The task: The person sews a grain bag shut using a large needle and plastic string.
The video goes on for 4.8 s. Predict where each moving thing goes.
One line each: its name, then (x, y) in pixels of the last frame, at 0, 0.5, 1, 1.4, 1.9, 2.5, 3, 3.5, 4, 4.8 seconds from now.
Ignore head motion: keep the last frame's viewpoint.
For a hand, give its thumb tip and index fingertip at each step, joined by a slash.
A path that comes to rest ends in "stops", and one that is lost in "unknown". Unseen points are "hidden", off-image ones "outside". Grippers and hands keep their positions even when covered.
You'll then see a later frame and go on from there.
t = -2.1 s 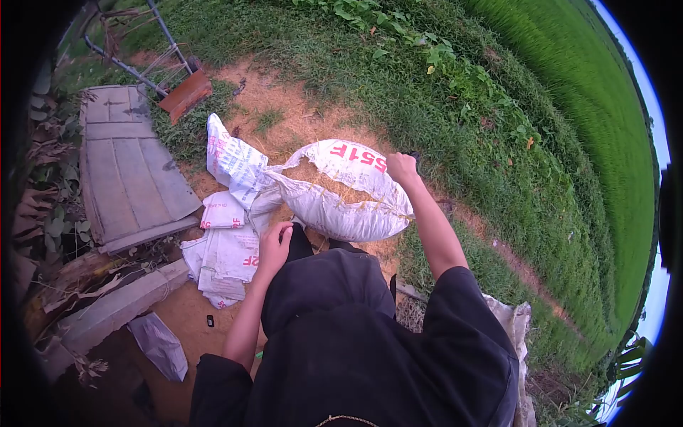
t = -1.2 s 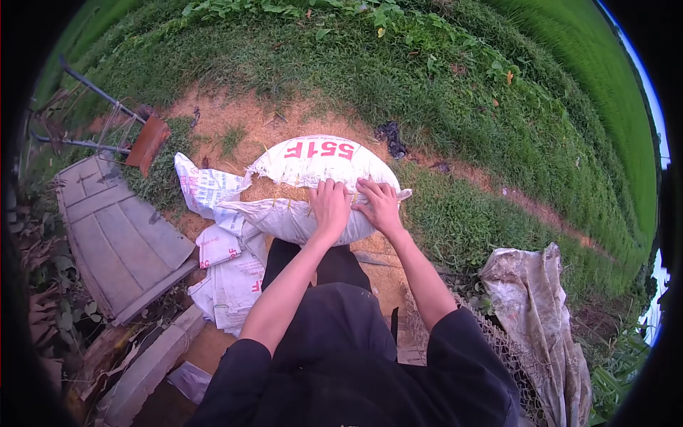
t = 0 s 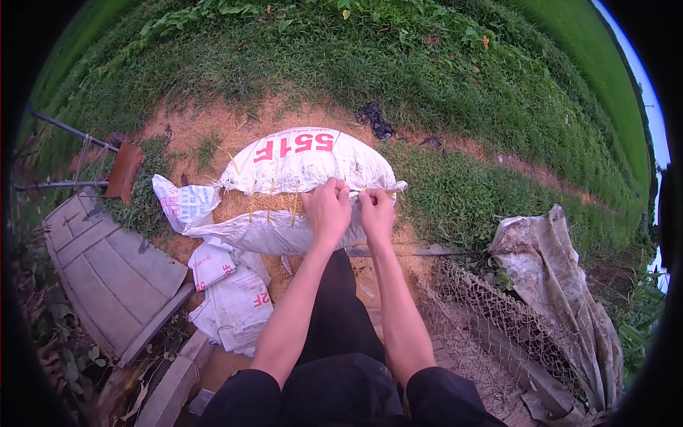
left hand: (346, 189)/(342, 192) (346, 197)/(342, 200) (350, 212)/(346, 214) (350, 219)/(348, 220) (349, 220)/(346, 218) (335, 199)/(328, 201) (328, 212)/(326, 216) (332, 213)/(332, 215) (330, 230)/(330, 226) (307, 194)/(300, 196)
right hand: (361, 191)/(364, 196) (357, 207)/(362, 205) (355, 209)/(358, 200) (355, 207)/(354, 199) (355, 207)/(350, 200) (355, 209)/(350, 203) (346, 214)/(346, 200) (339, 211)/(339, 204) (338, 201)/(338, 199) (337, 204)/(333, 197)

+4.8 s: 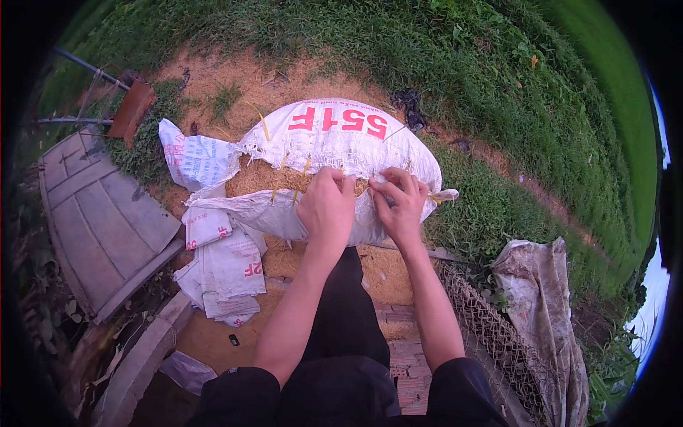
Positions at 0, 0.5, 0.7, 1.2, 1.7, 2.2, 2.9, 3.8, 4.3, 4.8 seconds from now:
white grain sack marked 551F: (331, 173) (329, 173) (326, 166) (320, 170) (321, 172) (322, 165) (322, 162) (319, 167) (305, 176) (301, 180)
yellow plastic string: (341, 187) (344, 193) (341, 190) (341, 189) (337, 189) (338, 189) (336, 194) (312, 198) (313, 194) (321, 194)
left hand: (345, 174)/(335, 174) (336, 217)/(336, 216) (333, 215)/(334, 214) (337, 210)/(338, 209) (333, 214)/(334, 211) (333, 215)/(335, 211) (316, 157)/(305, 154) (303, 217)/(305, 214) (299, 226)/(297, 221) (299, 179)/(295, 182)
right hand: (375, 193)/(373, 184) (375, 198)/(377, 185) (354, 212)/(364, 187) (350, 209)/(351, 203) (348, 195)/(352, 192) (349, 195)/(340, 165) (345, 188)/(337, 172) (342, 200)/(341, 185) (314, 207)/(319, 219) (304, 227)/(314, 224)

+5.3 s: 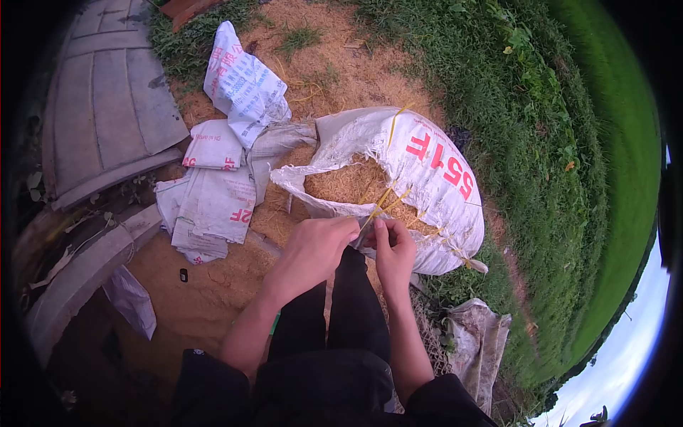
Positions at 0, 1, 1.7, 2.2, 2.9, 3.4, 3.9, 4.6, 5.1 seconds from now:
white grain sack marked 551F: (393, 189) (393, 174) (406, 186) (407, 198) (398, 187) (392, 190) (401, 184) (408, 172) (403, 175)
yellow plastic string: (384, 200) (388, 192) (417, 141) (413, 236) (356, 232) (285, 138) (298, 74) (300, 73) (307, 107)
left hand: (355, 235)/(350, 234) (385, 147)/(375, 137) (430, 40)/(428, 55) (292, 211)/(304, 202) (306, 290)/(316, 286) (257, 187)/(266, 172) (159, 52)/(177, 44) outside (171, 52)/(185, 50)
right hand: (379, 221)/(373, 226) (373, 211)/(371, 231) (364, 219)/(364, 234) (429, 197)/(420, 186) (354, 98)/(358, 108) (356, 99)/(365, 111) (356, 103)/(363, 118) (367, 87)/(370, 99) (411, 84)/(409, 85)

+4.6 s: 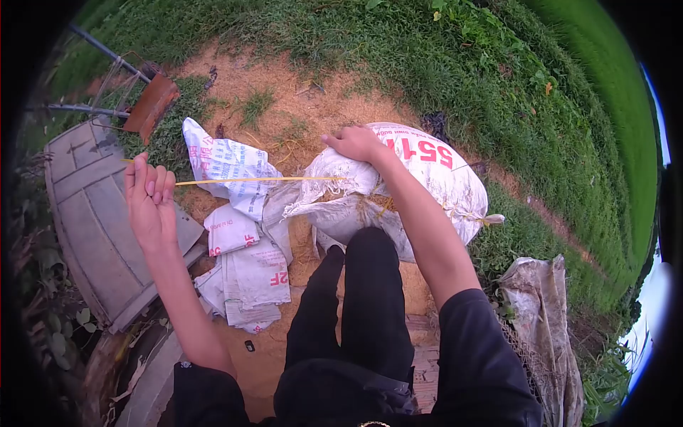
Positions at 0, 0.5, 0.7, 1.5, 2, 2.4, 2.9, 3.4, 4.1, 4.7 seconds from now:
yellow plastic string: (256, 179) (277, 194) (284, 193) (450, 218) (450, 218) (450, 218) (436, 204) (454, 201) (458, 198) (444, 206)
left hand: (135, 158)/(144, 152) (161, 197)/(170, 191) (174, 214)/(181, 208) (426, 217)/(426, 210) (426, 133)/(416, 126) (419, 147)/(411, 138) (447, 205)/(440, 202) (449, 205)/(449, 195) (444, 219)/(445, 214) (430, 232)/(434, 228)
right hand: (321, 140)/(331, 146) (351, 124)/(352, 121) (423, 167)/(417, 163) (516, 202)/(505, 198) (426, 135)/(413, 136) (425, 151)/(416, 143) (427, 140)/(417, 135) (425, 139)/(416, 134) (440, 212)/(447, 202) (440, 204)/(444, 199)

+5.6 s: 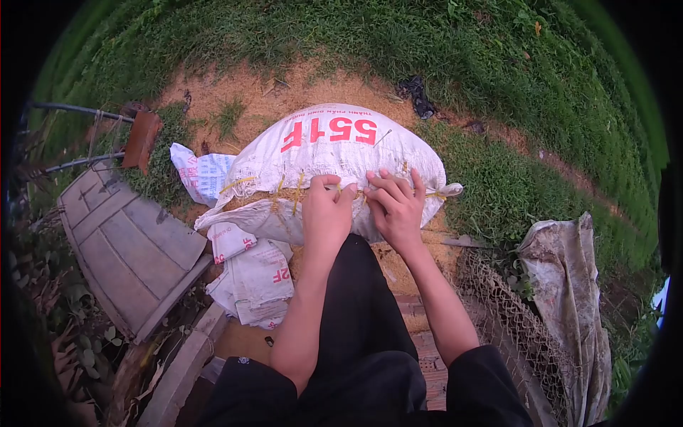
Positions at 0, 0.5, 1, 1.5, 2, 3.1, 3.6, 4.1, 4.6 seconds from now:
white grain sack marked 551F: (332, 174) (327, 175) (328, 177) (327, 167) (324, 162) (316, 193) (313, 195) (318, 191) (317, 197)
yellow plastic string: (336, 192) (334, 202) (336, 192) (335, 196) (310, 181) (310, 235) (307, 240) (308, 233) (291, 245)
left hand: (351, 187)/(334, 183) (334, 220)/(332, 222) (335, 208)/(335, 212) (328, 223)/(329, 218) (319, 213)/(313, 203) (303, 260)/(302, 255) (307, 271)/(308, 265) (294, 234)/(291, 230) (283, 279)/(284, 274)
right hand: (372, 197)/(371, 194) (349, 217)/(349, 200) (350, 198)/(349, 194) (345, 190)/(346, 175) (344, 183)/(336, 173) (341, 211)/(346, 202) (314, 238)/(323, 249) (315, 253)/(322, 259) (312, 255)/(316, 261)

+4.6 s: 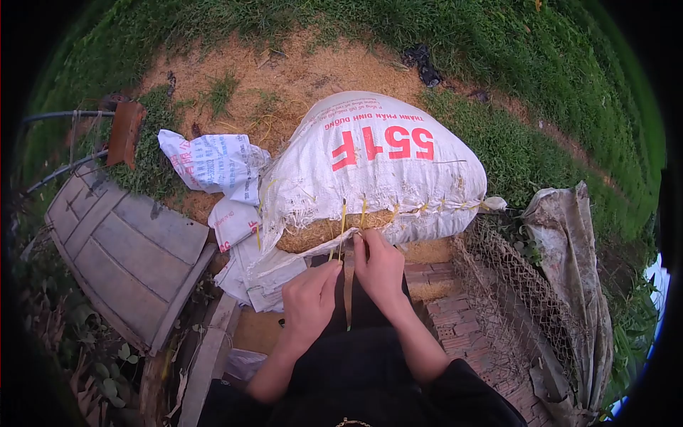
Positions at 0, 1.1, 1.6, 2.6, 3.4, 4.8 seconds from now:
white grain sack marked 551F: (374, 174) (366, 170) (380, 165) (339, 176) (363, 175) (375, 184)
yellow plastic string: (343, 230) (334, 229) (333, 221) (296, 246) (363, 200) (353, 197)
left hand: (337, 270)/(336, 264) (320, 163)/(308, 160) (279, 145)/(269, 134) (295, 335)/(286, 328) (299, 231)/(293, 223) (298, 234)/(292, 227)
right hand: (359, 237)/(364, 243) (331, 245)/(340, 254) (329, 238)/(338, 247) (279, 285)/(258, 271) (363, 244)/(362, 237) (310, 238)/(315, 239)

